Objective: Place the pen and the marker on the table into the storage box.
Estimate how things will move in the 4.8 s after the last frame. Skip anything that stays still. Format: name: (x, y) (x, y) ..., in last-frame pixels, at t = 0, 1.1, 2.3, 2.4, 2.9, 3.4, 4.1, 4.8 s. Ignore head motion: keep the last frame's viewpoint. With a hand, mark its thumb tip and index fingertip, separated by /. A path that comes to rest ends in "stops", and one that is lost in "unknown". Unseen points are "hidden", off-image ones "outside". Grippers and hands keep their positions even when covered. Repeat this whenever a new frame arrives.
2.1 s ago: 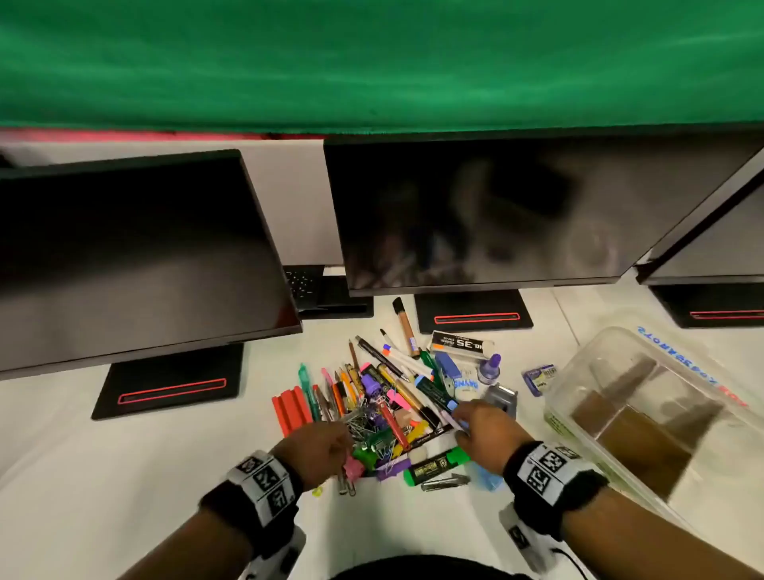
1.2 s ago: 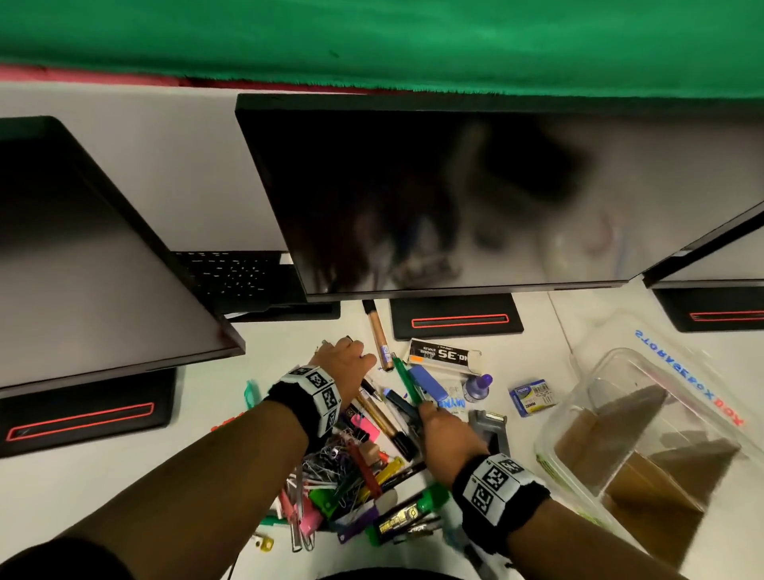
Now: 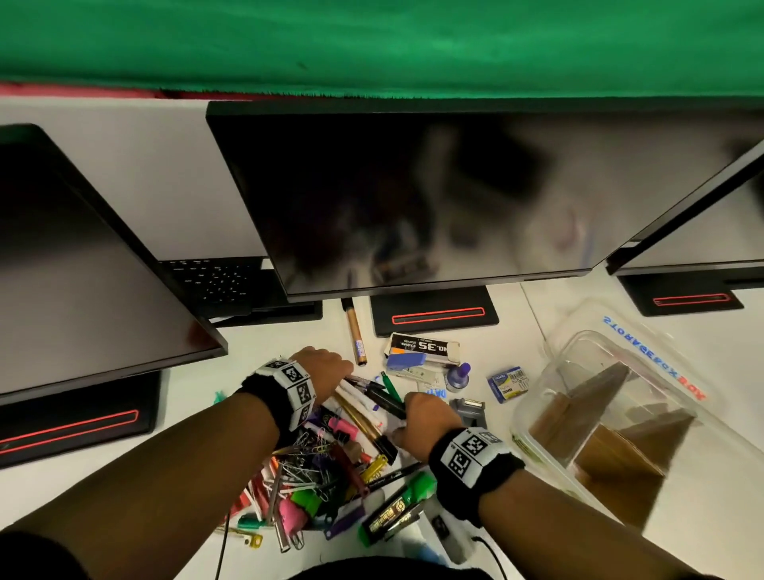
clear plastic storage box with cardboard dividers: (639, 448) (639, 448) (624, 448) (629, 449) (634, 452) (641, 453) (630, 449) (613, 429)
bunch of dark pens and markers: (387, 399) (578, 371) (531, 403) stops
bunch of white pens: (355, 392) (438, 392) (559, 381) (569, 382) (595, 383) (566, 390) (529, 399) (529, 399)
thin white pen with blue tip: hidden (469, 335) (387, 326) (387, 326) (387, 326) (387, 326) hidden hidden
left hand: (333, 387)/(347, 371) (428, 409)/(426, 394) (553, 402)/(546, 392) (561, 401)/(558, 392) (594, 408)/(591, 387) (568, 404)/(571, 359) (420, 334)/(435, 338) (366, 336)/(349, 305)
right hand: (396, 427)/(407, 415) (567, 387)/(563, 391) (534, 481)/(526, 454) (540, 483)/(526, 454) (585, 533)/(558, 488) (570, 508)/(539, 465) (600, 515)/(560, 483) (547, 465)/(531, 453)

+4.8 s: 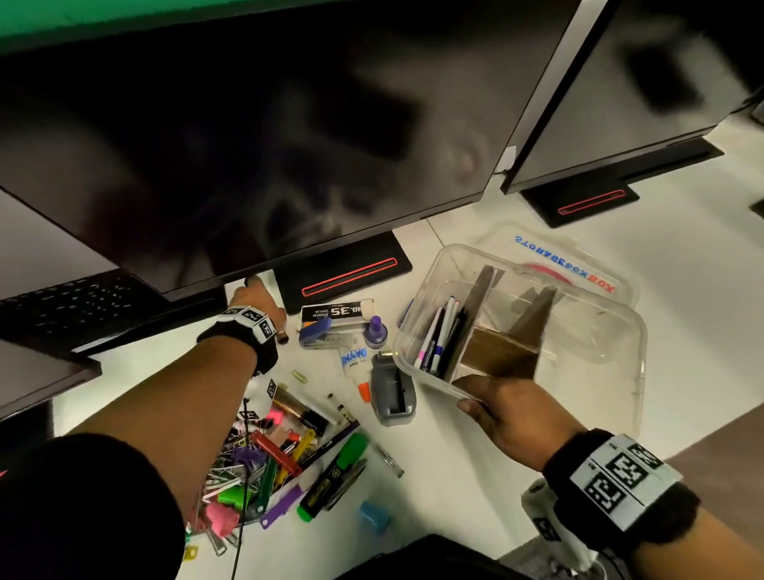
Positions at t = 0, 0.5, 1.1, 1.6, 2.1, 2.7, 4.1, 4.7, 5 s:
brown marker with black cap: (265, 309) (259, 284) hidden hidden (247, 325) (288, 385) (241, 392) (208, 372) (220, 357)
thin white pen with blue tip: hidden hidden hidden hidden (278, 314) hidden (252, 404) (236, 372) (226, 366)
gold marker with black cap: (301, 410) (301, 410) (301, 410) (301, 410) (301, 410) (301, 410) (220, 420) (201, 382) (211, 368)
green highlighter bunched with pens: (332, 476) (332, 476) (332, 476) (332, 476) (332, 476) (332, 476) (324, 486) (338, 475) (343, 434)
left hand: (279, 315)/(255, 288) (283, 323)/(271, 298) (278, 333)/(283, 309) (288, 330)/(286, 312) (256, 340)/(242, 350) (281, 402)/(285, 396) (238, 404)/(237, 391) (211, 383)/(222, 366) (199, 372)/(217, 356)
right hand: (455, 392)/(444, 386) (447, 384)/(436, 370) (442, 390)/(435, 379) (442, 391)/(431, 381) (434, 359)/(439, 352) (357, 414)/(352, 407) (331, 471)/(327, 443) (360, 454)/(340, 438) (342, 456)/(344, 426)

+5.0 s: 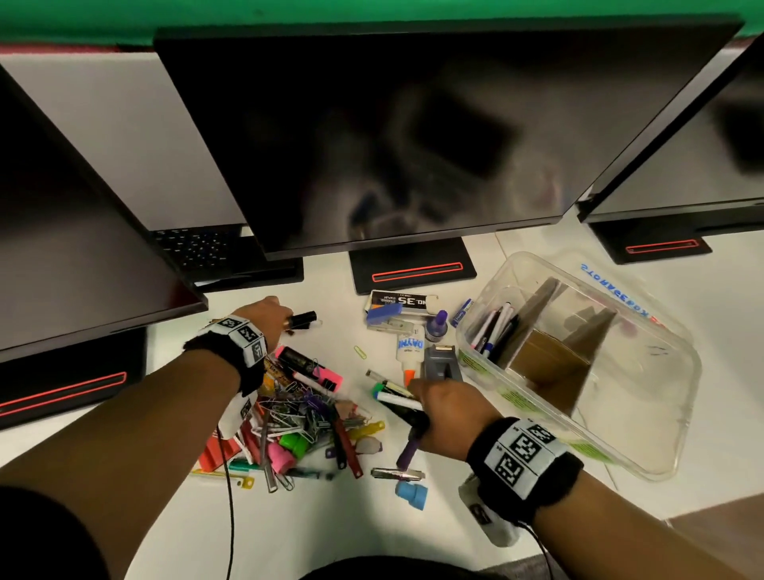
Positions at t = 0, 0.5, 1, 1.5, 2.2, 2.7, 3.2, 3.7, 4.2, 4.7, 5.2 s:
clear plastic storage box with cardboard dividers: (579, 361) (579, 361) (579, 361) (579, 361) (580, 361) (566, 353) (558, 336) (562, 330) (557, 328) stops
brown marker with black cap: (290, 321) (282, 321) (286, 327) (351, 287) (519, 288) (493, 320) stops
thin white pen with blue tip: (306, 326) (296, 328) (297, 336) (370, 294) hidden hidden hidden hidden hidden hidden hidden
gold marker with black cap: (290, 326) (282, 325) (283, 332) (354, 292) (512, 281) (478, 309) stops
green highlighter bunched with pens: (402, 408) (431, 361) (507, 315) (494, 331) (492, 341) hidden hidden hidden hidden hidden hidden
small purple cap: hidden (198, 329) (198, 329) (198, 329) (198, 329) (198, 329) (198, 329) (228, 331) (251, 333) (379, 369) (372, 380)
left hand: (274, 329)/(289, 319) (274, 332)/(281, 320) (277, 342)/(277, 333) (355, 304)/(344, 296) (528, 309)/(521, 303) (502, 290)/(511, 286) (269, 320)/(277, 309) (166, 360)/(168, 339) (248, 338)/(260, 327) (381, 381)/(387, 355) (350, 394)/(364, 371)
right hand: (401, 426)/(404, 401) (408, 370)/(424, 375) (493, 308)/(492, 310) (501, 332)/(494, 320) (552, 448)/(538, 427) (543, 423)/(526, 419) (535, 419)/(530, 406) (522, 401)/(518, 394) (519, 393)/(516, 393) (520, 392)/(516, 387) (519, 388)/(516, 385)

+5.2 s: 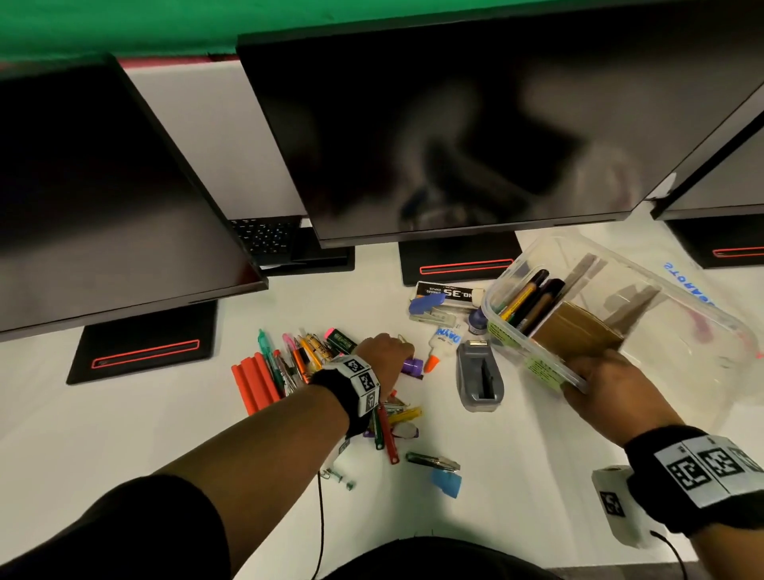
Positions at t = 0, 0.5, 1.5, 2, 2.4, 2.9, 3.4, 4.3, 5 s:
clear plastic storage box with cardboard dividers: (615, 335) (608, 323) (624, 357) stops
bunch of red and pink pens: (289, 359) (289, 359) (289, 359) (291, 363) (284, 364) (306, 347) (316, 340) (353, 309) (492, 301)
bunch of orange, yellow and white pens: (313, 350) (313, 350) (313, 350) (313, 350) (313, 350) (330, 335) (339, 337) (430, 312) (549, 312)
left hand: (390, 379)/(406, 359) (378, 359)/(387, 350) (270, 355)/(253, 347) (296, 364)/(282, 368) (293, 353)/(272, 356) (321, 372)/(306, 374) (314, 365)/(313, 365) (366, 307)/(371, 310) (524, 293)/(519, 297)
right hand: (565, 389)/(563, 385) (565, 387)/(561, 383) (388, 378)/(382, 377) (382, 378)/(380, 367) (346, 339)/(346, 342) (343, 340)/(354, 345) (338, 347)/(352, 350) (416, 286)/(409, 293) (557, 293)/(551, 289)

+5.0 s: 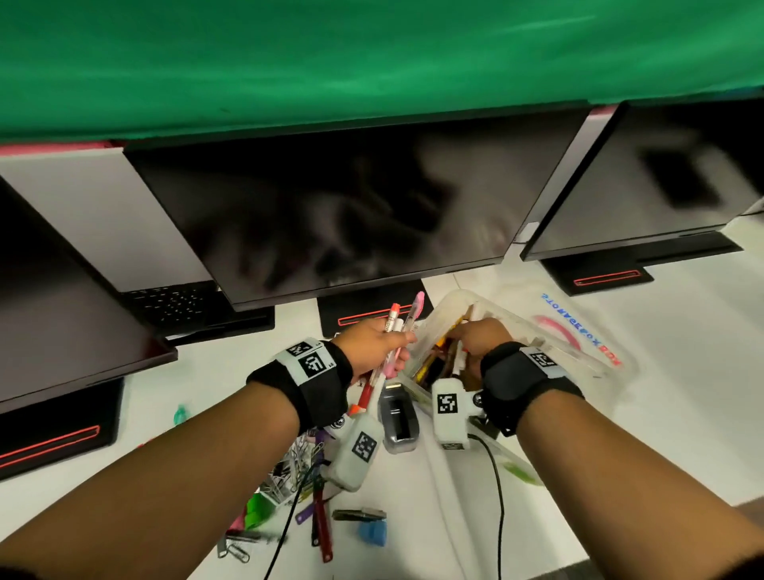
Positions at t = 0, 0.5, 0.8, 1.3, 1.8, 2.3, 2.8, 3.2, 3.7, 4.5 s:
clear plastic storage box with cardboard dividers: (525, 377) (512, 382) (503, 384) (498, 382) (521, 374) stops
bunch of red and pink pens: (389, 347) (427, 344) (440, 339) (434, 345) (426, 343) stops
teal pen bunched with an orange pen: (180, 415) (180, 415) (180, 415) (180, 415) (180, 415) (180, 415) (180, 415) (180, 415) (190, 410) (207, 402)
left hand: (415, 337)/(411, 341) (452, 333)/(449, 345) (477, 329)/(461, 348) (435, 331)/(446, 323) (297, 388)/(307, 384) (219, 449)/(224, 439) (242, 432)/(236, 434) (234, 435)/(227, 434) (172, 412)/(175, 409) (201, 411)/(196, 419)
right hand: (447, 332)/(443, 329) (473, 387)/(463, 389) (458, 442)/(454, 415) (450, 428)/(443, 404) (367, 474)/(344, 471) (344, 471)/(342, 456) (308, 404)/(314, 411) (299, 406)/(300, 403) (254, 396)/(262, 390) (281, 375)/(286, 383)

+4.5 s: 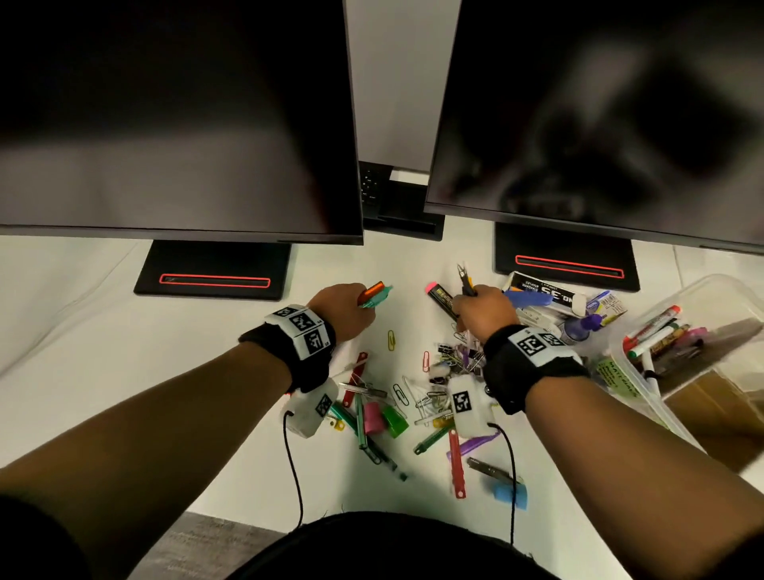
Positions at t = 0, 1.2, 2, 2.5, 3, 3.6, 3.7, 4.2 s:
clear plastic storage box with cardboard dividers: (695, 389) (695, 389) (695, 389) (695, 389) (697, 405) (711, 407) (715, 408) (724, 412)
pink and black highlighter: (444, 301) (473, 292) (653, 316) (634, 325) (633, 322) stops
teal pen bunched with an orange pen: (374, 297) (376, 404) (446, 329) (608, 296) (706, 336) (698, 344) (694, 342) (692, 347)
left hand: (370, 305)/(362, 311) (354, 402)/(369, 394) (436, 349)/(434, 341) (626, 321)/(613, 332) (718, 358)/(703, 313) (683, 390)/(659, 358) (682, 388)/(661, 358) (651, 386)/(681, 343)
right hand: (456, 299)/(457, 308) (484, 325)/(491, 323) (667, 322)/(655, 333) (726, 357)/(714, 345) (715, 449)/(689, 438) (729, 459)/(684, 462) (731, 460)/(685, 463) (681, 458)/(678, 453)

